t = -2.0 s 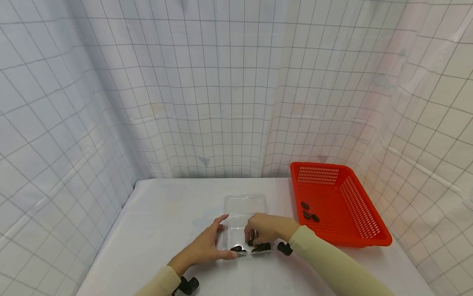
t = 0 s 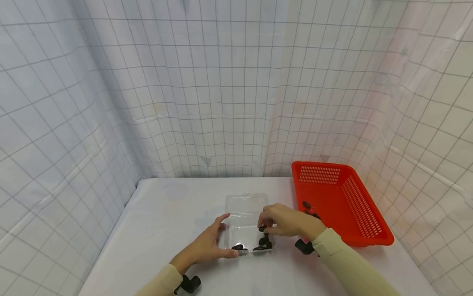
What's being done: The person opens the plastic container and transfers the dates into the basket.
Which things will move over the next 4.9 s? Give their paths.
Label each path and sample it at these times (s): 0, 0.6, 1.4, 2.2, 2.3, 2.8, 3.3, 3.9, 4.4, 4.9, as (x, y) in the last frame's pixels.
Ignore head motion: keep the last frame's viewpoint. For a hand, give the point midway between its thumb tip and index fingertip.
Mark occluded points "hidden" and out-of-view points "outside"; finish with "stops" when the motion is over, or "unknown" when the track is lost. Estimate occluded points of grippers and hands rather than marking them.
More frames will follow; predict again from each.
dark brown date: (262, 229) (279, 212) (298, 200) (311, 197) (312, 197) (315, 212) stops
right hand: (255, 230) (271, 215) (291, 202) (304, 199) (304, 199) (300, 197) (272, 207) (238, 240) (229, 249) (233, 248)

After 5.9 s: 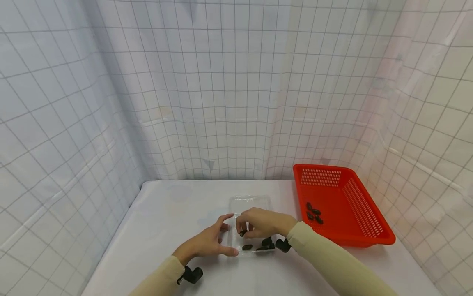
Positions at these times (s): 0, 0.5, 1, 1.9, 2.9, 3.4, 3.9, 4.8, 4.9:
dark brown date: (242, 234) (247, 228) (253, 221) (273, 205) (297, 193) (309, 192) (315, 193) (316, 206) (316, 206)
right hand: (235, 236) (239, 231) (244, 224) (265, 209) (289, 195) (301, 194) (307, 196) (300, 195) (296, 196)

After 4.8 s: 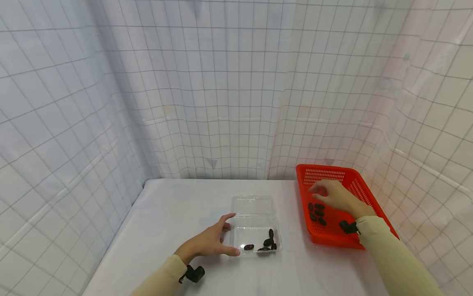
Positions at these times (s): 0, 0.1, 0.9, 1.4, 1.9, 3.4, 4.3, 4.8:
dark brown date: (267, 242) (267, 242) (267, 242) (267, 242) (265, 243) (258, 230) (269, 220) (278, 219)
right hand: (303, 196) (300, 196) (265, 218) (258, 237) (257, 243) (251, 232) (262, 223) (270, 221)

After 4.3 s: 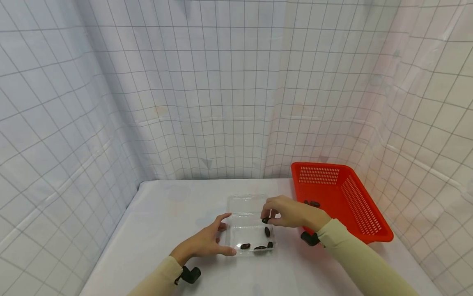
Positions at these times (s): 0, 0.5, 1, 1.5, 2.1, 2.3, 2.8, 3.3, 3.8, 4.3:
dark brown date: (265, 220) (274, 217) (281, 212) (290, 207) (300, 204) (304, 202) (315, 200) (325, 201) (322, 215) (322, 215)
right hand: (258, 222) (266, 220) (273, 214) (282, 209) (293, 206) (296, 204) (307, 202) (316, 202) stops

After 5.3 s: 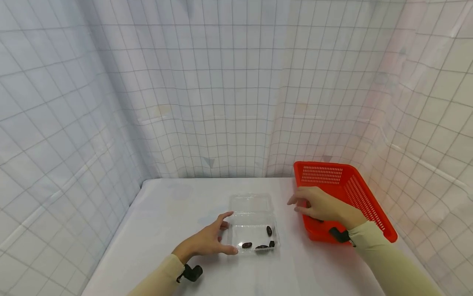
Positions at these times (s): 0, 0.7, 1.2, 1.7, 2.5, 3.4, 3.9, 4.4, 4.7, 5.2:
dark brown date: (262, 247) (262, 247) (262, 247) (262, 247) (254, 241) (254, 239) (253, 236) (253, 234) (257, 232) (263, 227)
right hand: (285, 208) (257, 231) (252, 243) (250, 250) (247, 244) (246, 241) (244, 238) (244, 235) (248, 234) (254, 230)

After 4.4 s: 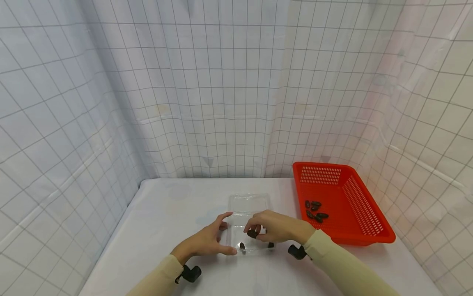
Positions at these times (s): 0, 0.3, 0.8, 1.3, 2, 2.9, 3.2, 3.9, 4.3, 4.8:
dark brown date: (252, 234) (256, 232) (262, 227) (268, 219) (282, 204) (303, 189) (306, 186) (307, 183) (305, 197) (305, 197)
right hand: (243, 235) (246, 234) (252, 230) (258, 222) (272, 207) (293, 190) (295, 188) (296, 184) (296, 185) (292, 187)

